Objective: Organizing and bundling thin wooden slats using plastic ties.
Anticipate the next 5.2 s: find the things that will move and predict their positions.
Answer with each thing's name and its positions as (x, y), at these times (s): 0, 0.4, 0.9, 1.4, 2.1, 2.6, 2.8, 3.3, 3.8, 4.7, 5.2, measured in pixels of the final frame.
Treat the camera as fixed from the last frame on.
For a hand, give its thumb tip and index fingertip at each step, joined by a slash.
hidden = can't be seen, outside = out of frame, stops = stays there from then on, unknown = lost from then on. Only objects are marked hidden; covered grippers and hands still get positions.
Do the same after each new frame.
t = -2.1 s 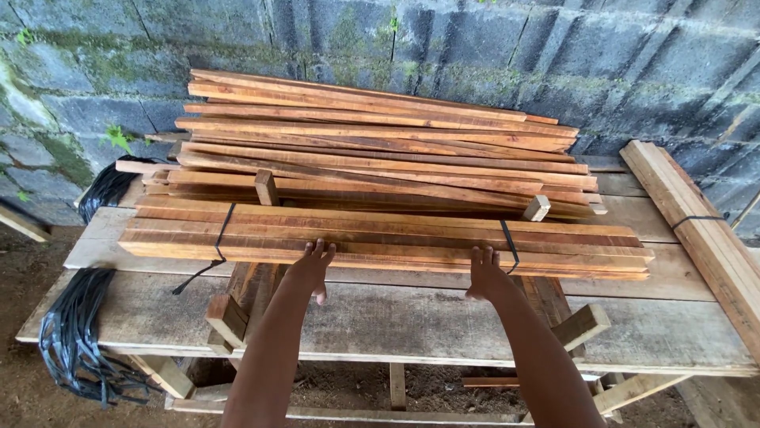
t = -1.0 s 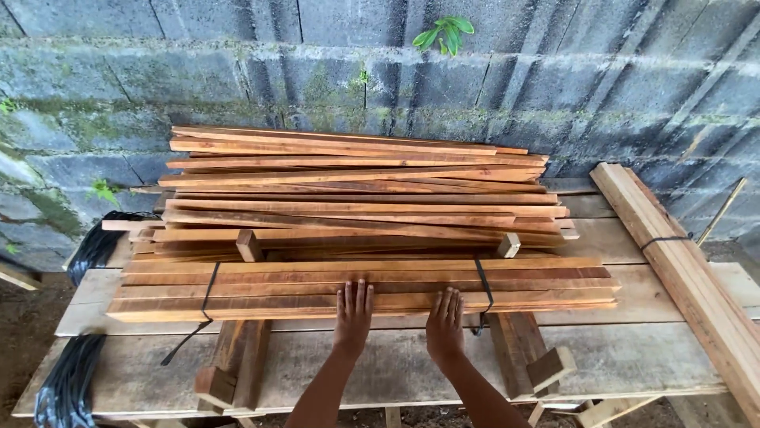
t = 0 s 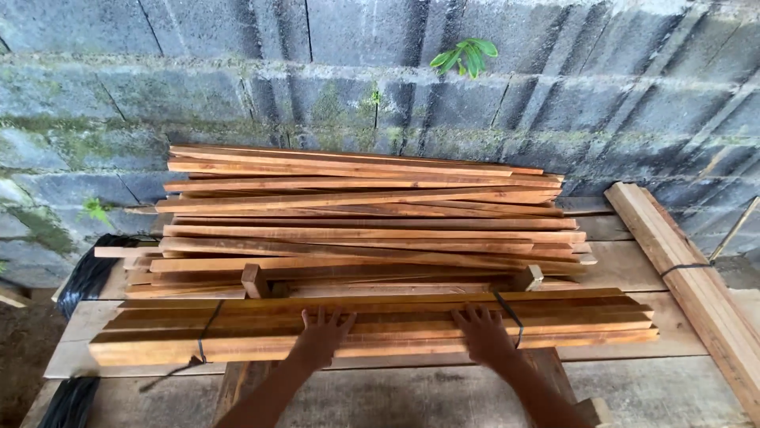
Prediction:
tied bundle of orange-brown wooden slats: (374, 328) (377, 307) (380, 302) (386, 310) (374, 305) (392, 302) (396, 303) (395, 305) (376, 317) (380, 295) (373, 306)
left hand: (330, 347)/(353, 310) (328, 335)/(351, 297) (333, 315)/(345, 283) (425, 318)/(429, 277) (497, 321)/(486, 281) (497, 316)/(490, 282) (500, 316)/(490, 283) (510, 317)/(497, 282) (508, 320)/(497, 284) (311, 325)/(307, 283) (312, 326)/(303, 284)
right hand: (472, 340)/(460, 305) (481, 330)/(458, 292) (459, 316)/(445, 281) (460, 319)/(452, 275) (578, 317)/(565, 270) (571, 309)/(574, 276) (574, 307)/(578, 274) (576, 313)/(575, 275) (571, 317)/(575, 281) (409, 317)/(415, 283) (410, 320)/(418, 284)

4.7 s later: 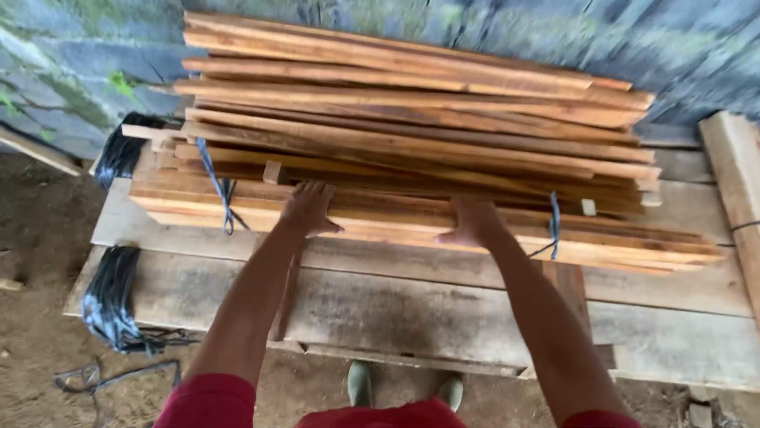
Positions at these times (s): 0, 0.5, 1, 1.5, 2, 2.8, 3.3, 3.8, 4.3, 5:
tied bundle of orange-brown wooden slats: (410, 222) (401, 232) (396, 229) (378, 231) (362, 234) (356, 233) (368, 230) (385, 233) (372, 226) (386, 228)
left hand: (338, 242)/(336, 200) (338, 243)/(332, 201) (337, 239)/(329, 200) (330, 243)/(334, 201) (184, 190)/(177, 182) (137, 195)/(157, 186) (142, 206)/(162, 193) (164, 211)/(180, 207) (137, 182)/(157, 181) (338, 212)/(338, 175)
right hand: (437, 248)/(449, 214) (438, 251)/(452, 216) (436, 248)/(449, 212) (405, 250)/(416, 212) (293, 246)/(302, 208) (188, 232)/(177, 187) (198, 230)/(193, 193) (200, 230)/(193, 194) (173, 224)/(168, 188) (409, 239)/(402, 200)

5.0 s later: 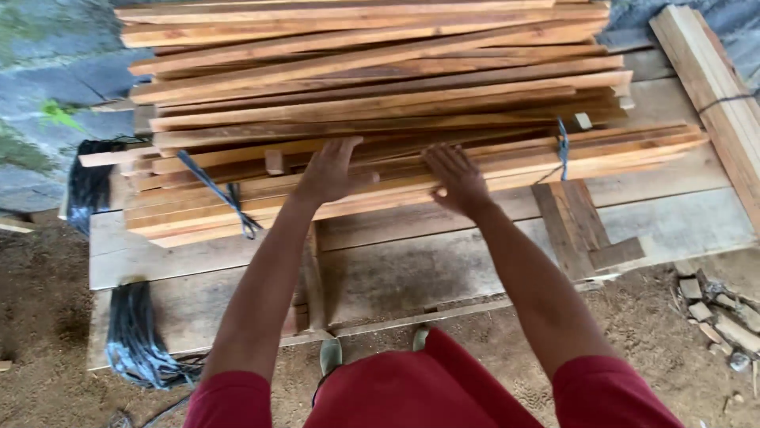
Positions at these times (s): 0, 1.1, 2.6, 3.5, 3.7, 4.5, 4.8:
tied bundle of orange-brown wooden slats: (416, 185) (417, 188) (422, 245) (421, 202) (420, 207) (420, 207) (413, 205)
left hand: (370, 178)/(358, 142) (385, 207)/(373, 159) (375, 269)/(373, 236) (397, 187)/(388, 165) (416, 189)/(398, 167) (357, 200)/(346, 181) (348, 202)/(341, 181)
right hand: (434, 194)/(423, 155) (489, 194)/(492, 143) (526, 242)/(516, 210) (468, 177)/(473, 154) (447, 181)/(454, 163) (508, 180)/(522, 158) (514, 177)/(520, 165)

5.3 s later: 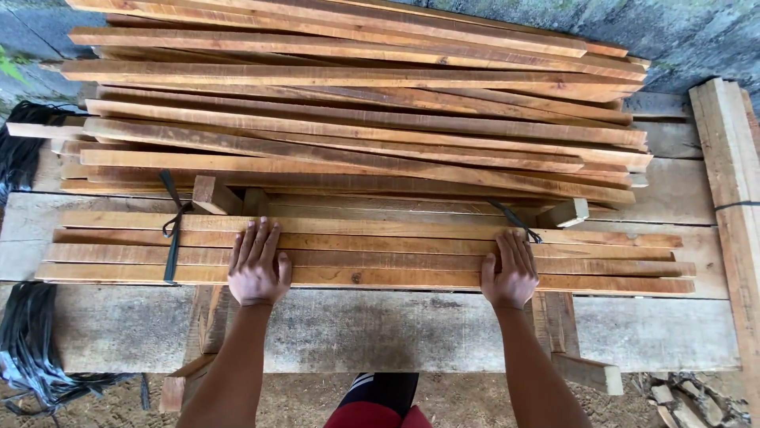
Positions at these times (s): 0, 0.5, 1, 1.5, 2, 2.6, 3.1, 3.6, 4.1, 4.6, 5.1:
tied bundle of orange-brown wooden slats: (365, 254) (365, 253) (381, 260) (384, 253) (384, 253) (384, 253) (389, 262) (372, 265) (498, 337) (711, 405) outside
left hand: (282, 254)/(278, 224) (283, 253)/(280, 223) (288, 250)/(279, 220) (326, 255)/(311, 217) (372, 278)/(370, 247) (332, 281)/(339, 289) (307, 256)/(312, 271) (309, 273)/(309, 260) (416, 340)/(417, 297) (726, 397)/(673, 352) outside
right hand: (489, 254)/(495, 236) (493, 256)/(497, 237) (485, 258)/(495, 235) (443, 258)/(471, 230) (447, 278)/(451, 246) (436, 210)/(447, 219) (419, 235)/(450, 252) (474, 297)/(514, 289) outside outside outside

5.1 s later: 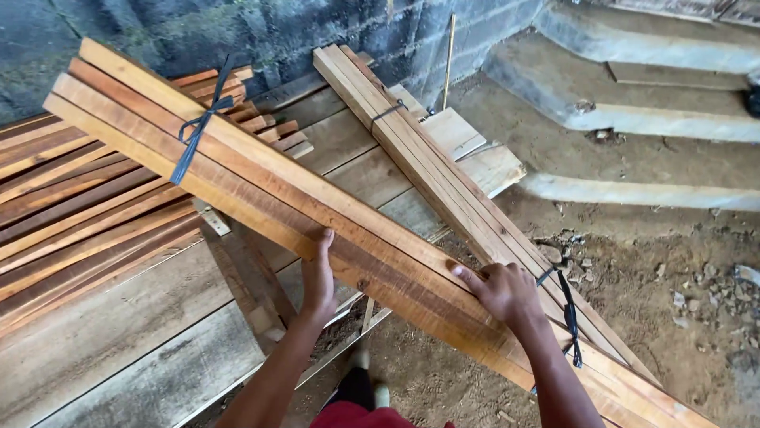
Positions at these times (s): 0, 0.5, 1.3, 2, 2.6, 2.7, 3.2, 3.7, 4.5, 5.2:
tied bundle of orange-brown wooden slats: (368, 250) (394, 204) (402, 184) (407, 172) (406, 167) (406, 169) (401, 166) (394, 167) (402, 155) (380, 90)
left hand: (330, 235)/(320, 232) (372, 155)/(362, 165) (402, 115)/(381, 142) (405, 152)/(372, 130) (405, 142)/(380, 133) (403, 145)/(378, 135) (413, 162)/(412, 135) (428, 162)/(390, 159) (438, 170)/(423, 149) (311, 203)/(312, 182)
right hand: (457, 271)/(481, 301) (466, 211)/(483, 249) (465, 178)/(473, 211) (428, 191)/(441, 147) (426, 188)/(437, 146) (425, 187)/(437, 144) (439, 194)/(448, 155) (454, 219)/(471, 174) (454, 208)/(468, 173) (356, 207)/(377, 173)

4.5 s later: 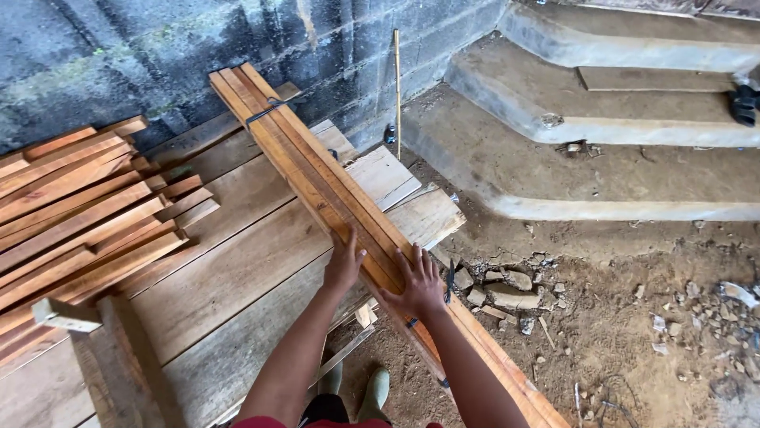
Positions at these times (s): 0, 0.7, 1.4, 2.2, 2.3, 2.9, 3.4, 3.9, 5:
tied bundle of orange-brown wooden slats: (344, 212) (313, 144) stops
left hand: (363, 250)/(347, 225) (190, 335)/(193, 307) outside outside outside outside outside outside outside
right hand: (382, 295)/(398, 250) (247, 331)/(272, 284) outside/(54, 397) outside outside outside outside outside outside

